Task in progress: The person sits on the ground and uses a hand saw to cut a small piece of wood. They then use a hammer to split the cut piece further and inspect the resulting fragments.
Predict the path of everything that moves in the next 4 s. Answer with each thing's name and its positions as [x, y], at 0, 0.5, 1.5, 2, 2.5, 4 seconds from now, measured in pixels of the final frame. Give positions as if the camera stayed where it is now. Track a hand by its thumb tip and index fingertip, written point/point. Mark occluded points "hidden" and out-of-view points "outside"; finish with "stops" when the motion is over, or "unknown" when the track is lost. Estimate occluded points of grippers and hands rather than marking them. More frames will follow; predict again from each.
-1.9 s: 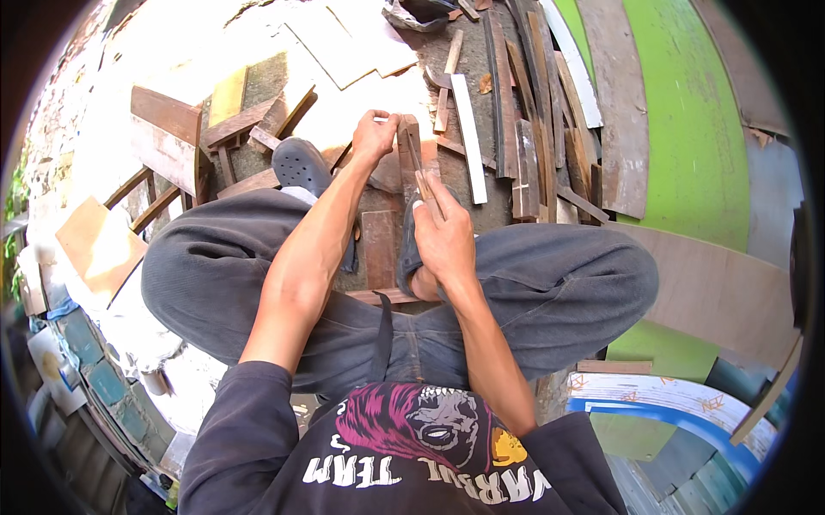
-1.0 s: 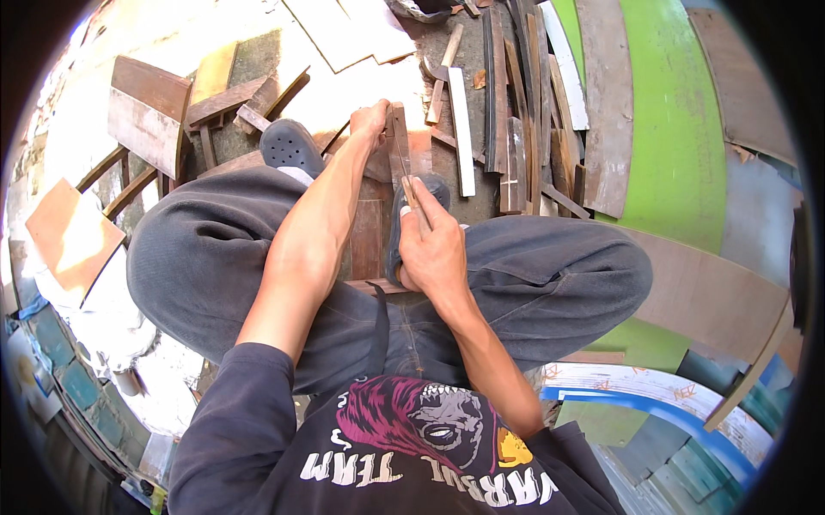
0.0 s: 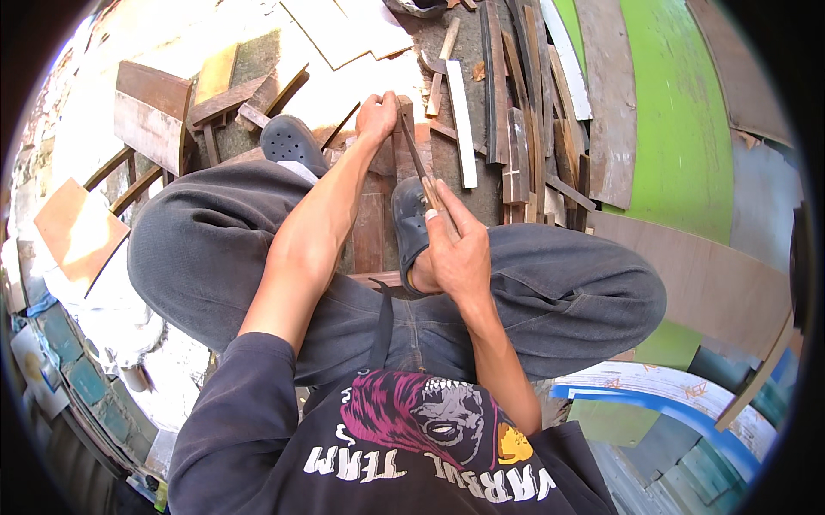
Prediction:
hand saw with wooden handle: [424, 178] [424, 189] [439, 141] [433, 136] [432, 139] [452, 153]
left hand: [390, 93]/[385, 106] [378, 90]/[378, 112] [379, 127]/[376, 128] [381, 149]/[377, 142] [402, 103]/[400, 100] [404, 108]/[399, 106]
right hand: [434, 211]/[439, 183] [437, 233]/[444, 202] [459, 163]/[461, 151] [453, 149]/[454, 142] [450, 156]/[454, 144] [472, 169]/[472, 159]

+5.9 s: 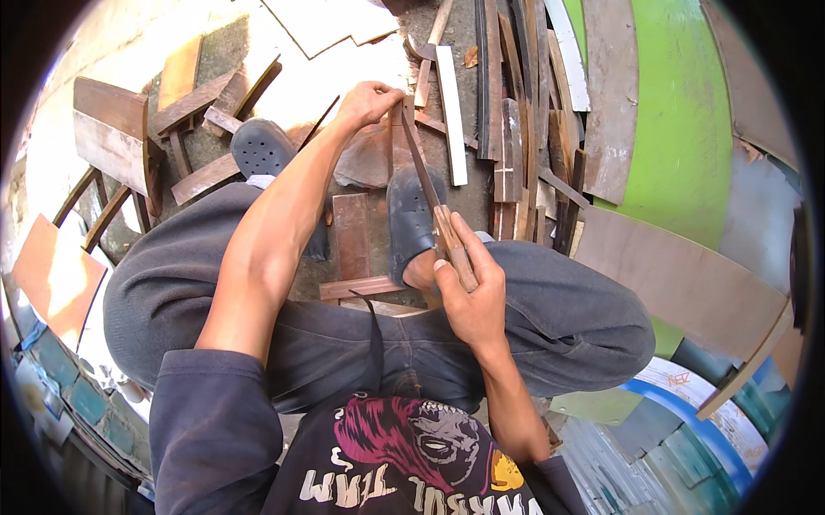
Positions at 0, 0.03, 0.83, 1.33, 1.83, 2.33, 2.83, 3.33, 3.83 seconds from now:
hand saw with wooden handle: [434, 202] [434, 203] [438, 204] [449, 196] [565, 263] [563, 235] [546, 222] [567, 230] [574, 231]
short brown wooden plank: [404, 139] [403, 138] [397, 132] [397, 151] [406, 144] [536, 201] [516, 205] [530, 218] [540, 219]
flat reddish stone slab: [366, 161] [366, 161] [366, 161] [366, 161] [366, 161] [366, 161] [366, 161] [375, 156] [374, 78]
left hand: [402, 97]/[389, 94] [403, 96]/[388, 94] [374, 175]/[376, 118] [406, 132]/[384, 121] [422, 132]/[381, 110] [554, 187]/[509, 152] [530, 176]/[497, 172] [387, 192]/[405, 131] [389, 105]/[377, 91]
right hand: [445, 259]/[459, 214] [446, 260]/[459, 215] [448, 253]/[454, 213] [461, 231]/[464, 200] [593, 321]/[591, 286] [528, 254]/[560, 232] [515, 247]/[533, 229] [533, 253]/[544, 242] [546, 252]/[559, 242]

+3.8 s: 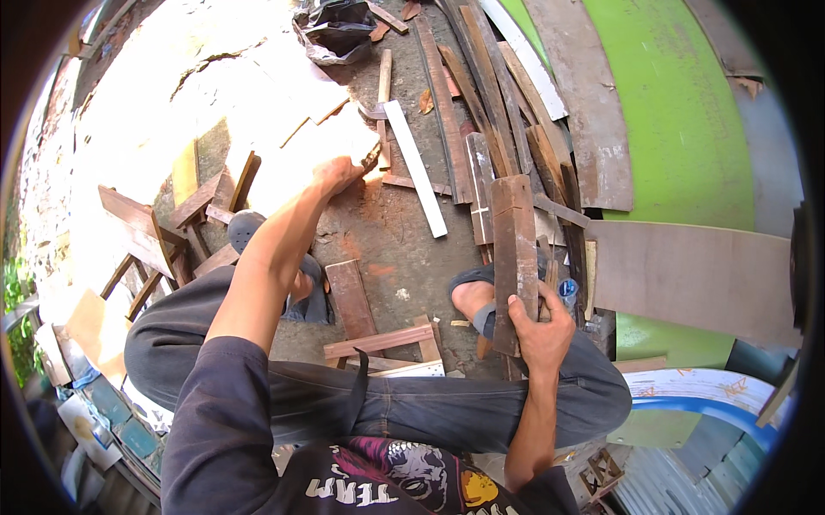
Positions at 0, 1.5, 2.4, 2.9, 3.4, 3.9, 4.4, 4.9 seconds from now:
hand saw with wooden handle: [552, 268] [556, 285] [442, 229] [445, 234] [479, 253] [422, 297] [417, 303] [406, 315]
short brown wooden plank: [514, 261] [517, 276] [401, 240] [396, 243] [398, 241] [391, 236] stops
dark wood block with white paint marks: [481, 188] [397, 263] [374, 244] [381, 249] stops
left hand: [365, 175]/[353, 163] [371, 279]/[371, 240] [368, 254]/[360, 229] [397, 232]/[379, 201] [395, 220]/[377, 189] [382, 209]/[362, 190] [369, 214]/[366, 200] [372, 212]/[367, 202]
right hand: [518, 299]/[538, 283] [520, 323]/[542, 302] [402, 279]/[419, 259] [408, 273]/[421, 255] [469, 275]/[474, 253] [434, 346]/[448, 311] [430, 353]/[443, 319] [417, 363]/[429, 329]

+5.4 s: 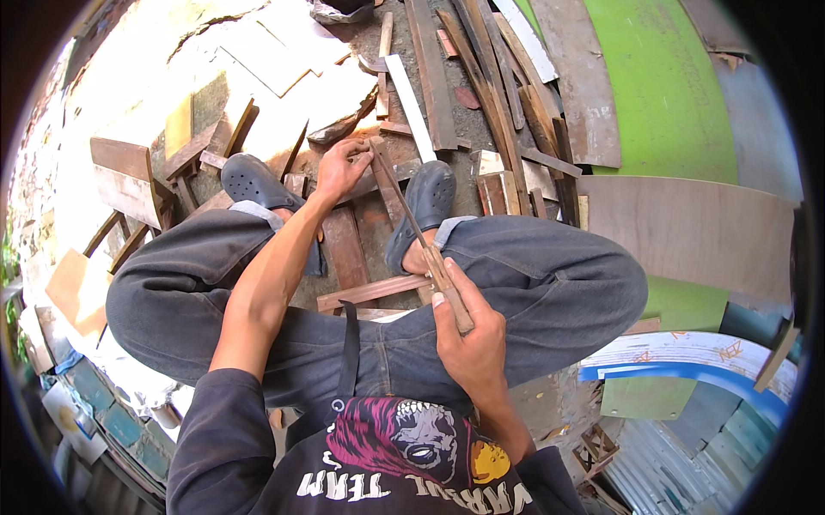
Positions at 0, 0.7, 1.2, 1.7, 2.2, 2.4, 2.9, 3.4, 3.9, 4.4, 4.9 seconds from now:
hand saw with wooden handle: [421, 239] [418, 240] [388, 204] [397, 227] [413, 249] [431, 255] [431, 262] [428, 265] [423, 269] [403, 221] [399, 187]
left hand: [371, 155]/[365, 149] [370, 152]/[364, 143] [367, 157]/[360, 149] [373, 156]/[363, 150] [376, 156]/[370, 147] [374, 155]/[370, 145] [371, 154]/[363, 145] [373, 150]/[363, 145] [377, 142]/[371, 139] [379, 143]/[377, 136] [385, 143]/[381, 137]
right hand: [442, 298]/[452, 261] [433, 290]/[442, 256] [392, 236]/[402, 208] [411, 276]/[421, 240] [431, 313]/[445, 272] [443, 321]/[456, 281] [444, 324]/[454, 285] [445, 327]/[450, 290] [439, 327]/[446, 289] [417, 257]/[424, 225] [420, 213]/[422, 193]

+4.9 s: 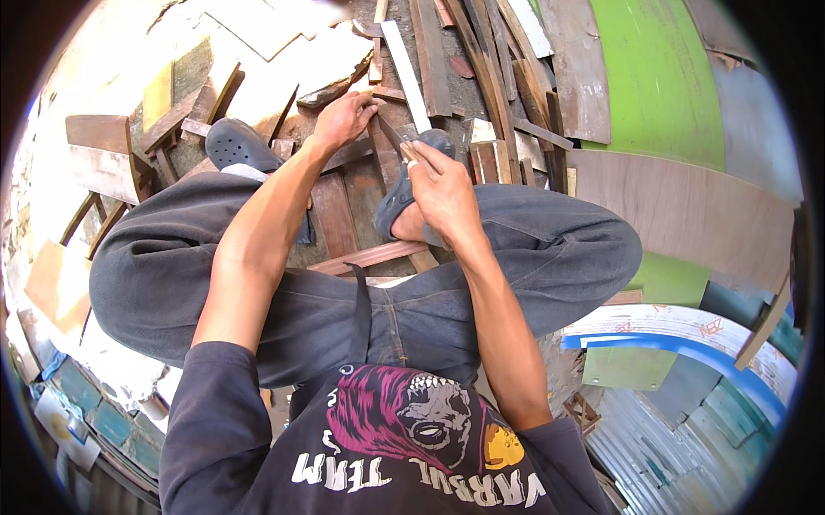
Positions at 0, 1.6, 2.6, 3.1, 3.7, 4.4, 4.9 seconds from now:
hand saw with wooden handle: [401, 147] [393, 147] [406, 197] [404, 174] [393, 176] [391, 157] [398, 178]
left hand: [376, 106]/[371, 100] [379, 111]/[376, 109] [363, 99]/[355, 116] [373, 97]/[362, 118] stops
right hand: [424, 173]/[423, 153] [415, 173]/[418, 155] [430, 239]/[429, 209] [418, 199]/[420, 176] [412, 205]/[416, 179] [410, 187]/[411, 165] [415, 198]/[415, 175]

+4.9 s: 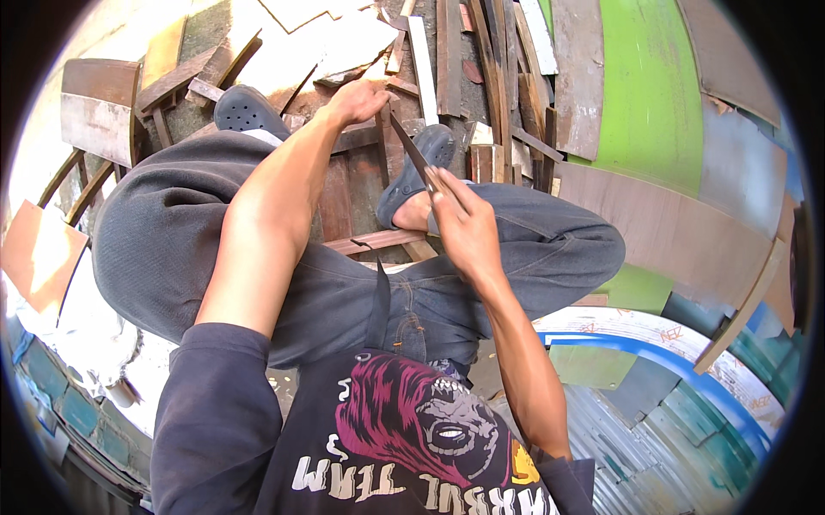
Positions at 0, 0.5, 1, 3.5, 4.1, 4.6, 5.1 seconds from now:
hand saw with wooden handle: [424, 171] [444, 173] [417, 139] [423, 160] [444, 195] [411, 140] [421, 164]
left hand: [383, 94]/[375, 100] [382, 95]/[376, 97] [390, 94]/[376, 105] [449, 198]/[421, 179] [485, 247]/[456, 222] [446, 156]/[422, 155] [476, 196]/[441, 186]
right hand: [440, 193]/[439, 170] [464, 186]/[459, 171] [438, 162]/[436, 150] [422, 188]/[425, 158] [453, 234]/[456, 197] [425, 158]/[423, 134] [437, 194]/[438, 158]

